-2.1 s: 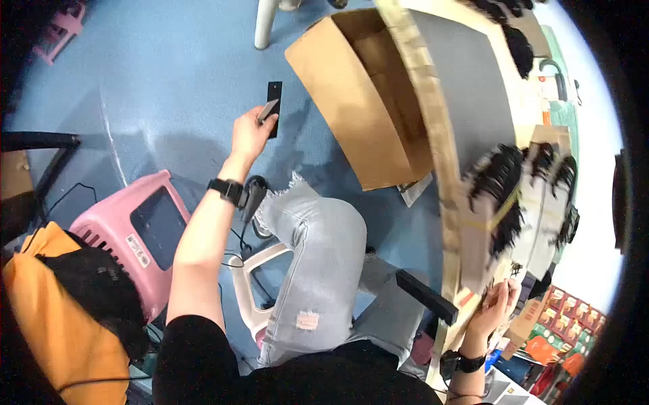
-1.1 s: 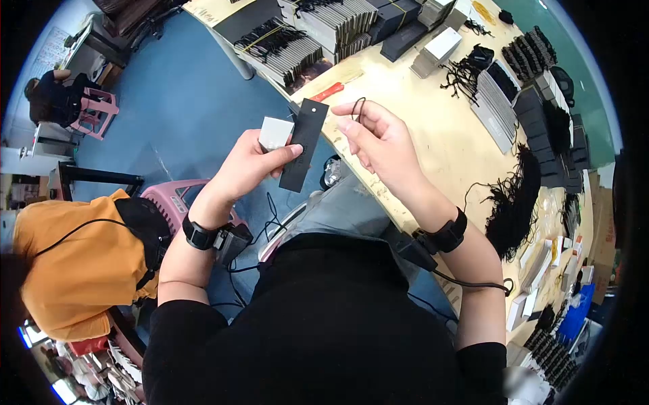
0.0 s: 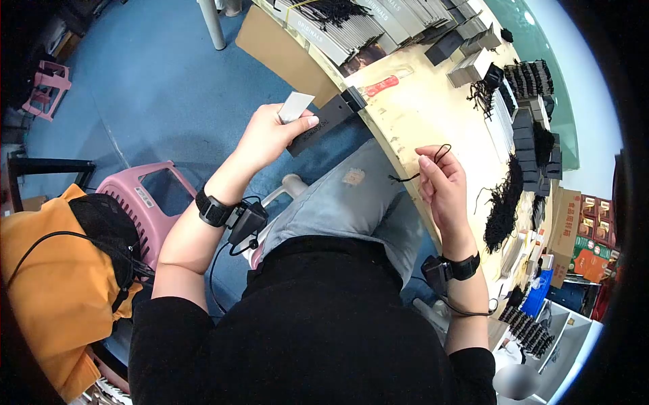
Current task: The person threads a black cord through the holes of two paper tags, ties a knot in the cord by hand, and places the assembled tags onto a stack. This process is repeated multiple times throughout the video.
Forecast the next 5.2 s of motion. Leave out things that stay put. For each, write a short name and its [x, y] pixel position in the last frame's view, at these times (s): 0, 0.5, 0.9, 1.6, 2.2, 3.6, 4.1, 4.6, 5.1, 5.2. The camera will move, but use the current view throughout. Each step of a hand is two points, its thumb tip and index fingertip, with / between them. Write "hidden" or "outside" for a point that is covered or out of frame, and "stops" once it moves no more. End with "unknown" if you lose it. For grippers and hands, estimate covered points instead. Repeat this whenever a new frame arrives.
black paper tag: [319, 125] [335, 110] hidden hidden hidden hidden hidden hidden [346, 112] [343, 116]
light grey paper tag: [294, 107] [306, 105] [320, 139] [383, 133] [398, 165] [336, 117] stops
black cord: [424, 168] [426, 156] [400, 162] [424, 144] [361, 164] [339, 109] [341, 103] [334, 105] [330, 107] [330, 108]
left hand: [315, 121]/[310, 125] [327, 117]/[313, 108] [321, 113]/[340, 129] [361, 173]/[362, 150] [371, 140]/[381, 153] [335, 111]/[339, 122] [340, 106]/[331, 115] [330, 112]/[329, 100] stops
right hand: [424, 158]/[418, 153] [430, 152]/[407, 154] [400, 164]/[384, 158] [418, 148]/[405, 121] [392, 224]/[392, 201] [329, 122]/[327, 136] [333, 121]/[330, 133] [351, 147]/[359, 130] [349, 144]/[357, 125] [346, 142]/[353, 124]

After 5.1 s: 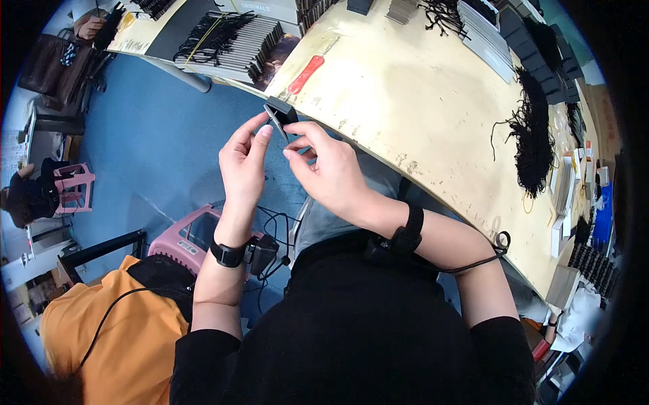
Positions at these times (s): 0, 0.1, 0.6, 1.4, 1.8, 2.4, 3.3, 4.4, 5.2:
black paper tag: [279, 124] [279, 128] [273, 138] [262, 155] [301, 170] [572, 140] [563, 102] [546, 100] [549, 90]
light grey paper tag: [276, 124] [277, 128] [263, 132] [263, 172] [298, 186] [485, 139] hidden hidden hidden
black cord: [264, 126] [263, 127] [262, 132] [261, 145] [303, 174] [615, 191] hidden hidden hidden
left hand: [268, 128]/[265, 116] [268, 130]/[266, 119] [250, 141]/[253, 127] [256, 163]/[261, 154] [290, 178]/[292, 162] [560, 176]/[578, 173] [542, 77]/[541, 78] [546, 79]/[536, 62] [559, 104]/[549, 100]
right hand: [291, 155]/[293, 131] [287, 154]/[290, 131] [270, 143]/[278, 137] [271, 131]/[269, 136] [309, 149]/[301, 139] [591, 191]/[587, 180] [596, 103]/[590, 86] [548, 81]/[559, 62] unknown

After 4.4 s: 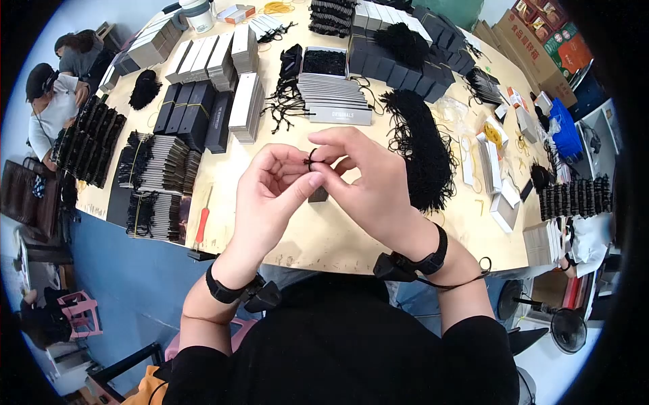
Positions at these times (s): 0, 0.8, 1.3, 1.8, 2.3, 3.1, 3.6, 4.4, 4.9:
black paper tag: [318, 190] [332, 167] [347, 207] [355, 225] [346, 192] [329, 137] hidden hidden hidden
light grey paper tag: hidden [327, 167] [336, 203] [342, 227] [336, 120] [330, 121] [327, 122] [333, 125] [333, 125]
black cord: [312, 160] [358, 109] [367, 145] [326, 162] [301, 112] [286, 121] [303, 112] [299, 118] [299, 118]
left hand: [314, 169]/[304, 156] [337, 180]/[348, 166] [340, 192]/[365, 169] [345, 177]/[361, 193] [278, 103]/[296, 101] [320, 158]/[312, 121] [290, 110]/[295, 127] [298, 162]/[301, 170] [320, 160]/[322, 168]
right hand: [322, 164]/[321, 139] [387, 57]/[409, 56] [371, 107]/[386, 89] [311, 137]/[314, 102] [355, 122]/[358, 117] [365, 145]/[375, 136] [347, 123]/[352, 120] [416, 119]/[419, 116] [469, 58]/[469, 61]

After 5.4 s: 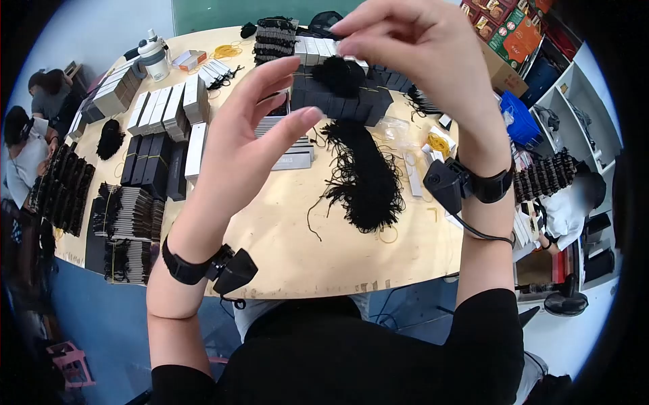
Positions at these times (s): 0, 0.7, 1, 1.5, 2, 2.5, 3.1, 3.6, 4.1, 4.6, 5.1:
black cord: [327, 86] [232, 174] [223, 193] [213, 202] [227, 220] [205, 250] [207, 266] [226, 265] [227, 271] [260, 256] [241, 273]
small safety pin: hidden hidden hidden hidden hidden hidden [245, 132] [258, 241] [252, 250] [263, 256] [267, 265]
left hand: [308, 98]/[298, 74] [237, 181]/[245, 187] [228, 187]/[237, 191] [213, 205]/[223, 210] [221, 214]/[231, 216] [201, 205]/[207, 212] [205, 216]/[206, 215] [245, 250]/[242, 251] [246, 254]/[243, 255] [246, 260]/[250, 256] [260, 269]/[260, 263]
right hand: [353, 37]/[347, 25] [253, 160]/[256, 157] [242, 191]/[238, 170] [245, 200]/[246, 194] [240, 208]/[241, 202] [271, 107]/[274, 104] [250, 129]/[247, 133] [269, 250]/[272, 240] [262, 261]/[266, 250] [270, 259]/[264, 250] [275, 258]/[270, 255]

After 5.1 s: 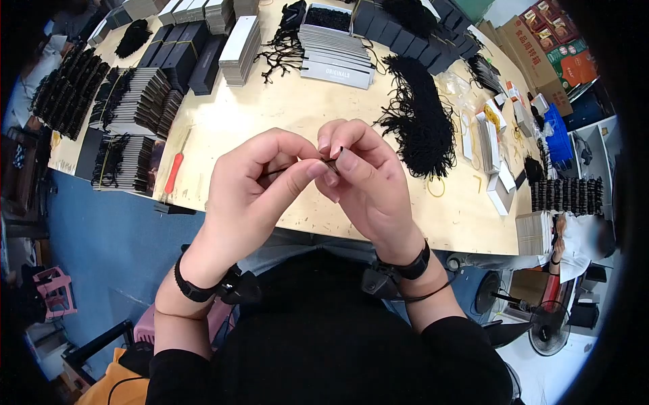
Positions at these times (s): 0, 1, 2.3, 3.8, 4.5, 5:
black cord: [284, 170] [305, 157] [319, 142] [364, 153] [349, 156] [352, 146]
small safety pin: [331, 163] hidden hidden [325, 148] [307, 145] [298, 159]
left hand: [316, 168]/[316, 161] [286, 149]/[296, 133] [292, 162]/[295, 147] [313, 141]/[321, 144] [299, 142]/[310, 140] [295, 161]/[309, 155]
right hand: [348, 152]/[339, 149] [322, 148]/[306, 157] [330, 148]/[332, 142] [339, 162]/[354, 157] [348, 162]/[360, 159] [397, 129]/[394, 126]

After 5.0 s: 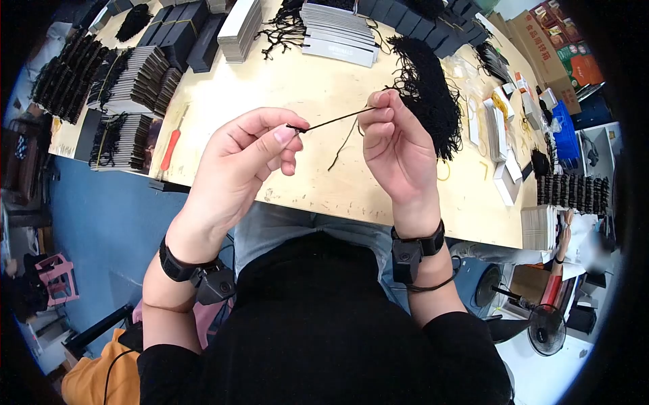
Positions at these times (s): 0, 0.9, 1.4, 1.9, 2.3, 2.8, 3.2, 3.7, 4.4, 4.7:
black cord: [350, 114] [346, 139] [311, 169] [311, 163] [309, 176] [311, 176] [308, 173] [302, 174] [301, 170] [317, 165]
small safety pin: [292, 128] [248, 143] [292, 149] [301, 159] [299, 164] [300, 164] [296, 157] [295, 162] [295, 155] [285, 158]
left hand: [288, 129]/[303, 124] [237, 148]/[249, 136] [274, 147]/[285, 140] [286, 154]/[296, 149] [289, 160]/[292, 149] [290, 163]/[289, 149] [285, 155]/[286, 149] [286, 161]/[286, 150] [280, 163]/[286, 156] [274, 163]/[278, 155]
right hand: [399, 100]/[396, 96] [454, 107]/[443, 93] [328, 159]/[323, 149] [325, 165]/[317, 153] [315, 172]/[314, 158] [317, 170]/[311, 160] [316, 168]/[309, 154] [311, 168]/[302, 161] [306, 162]/[301, 161] [329, 170]/[329, 153]

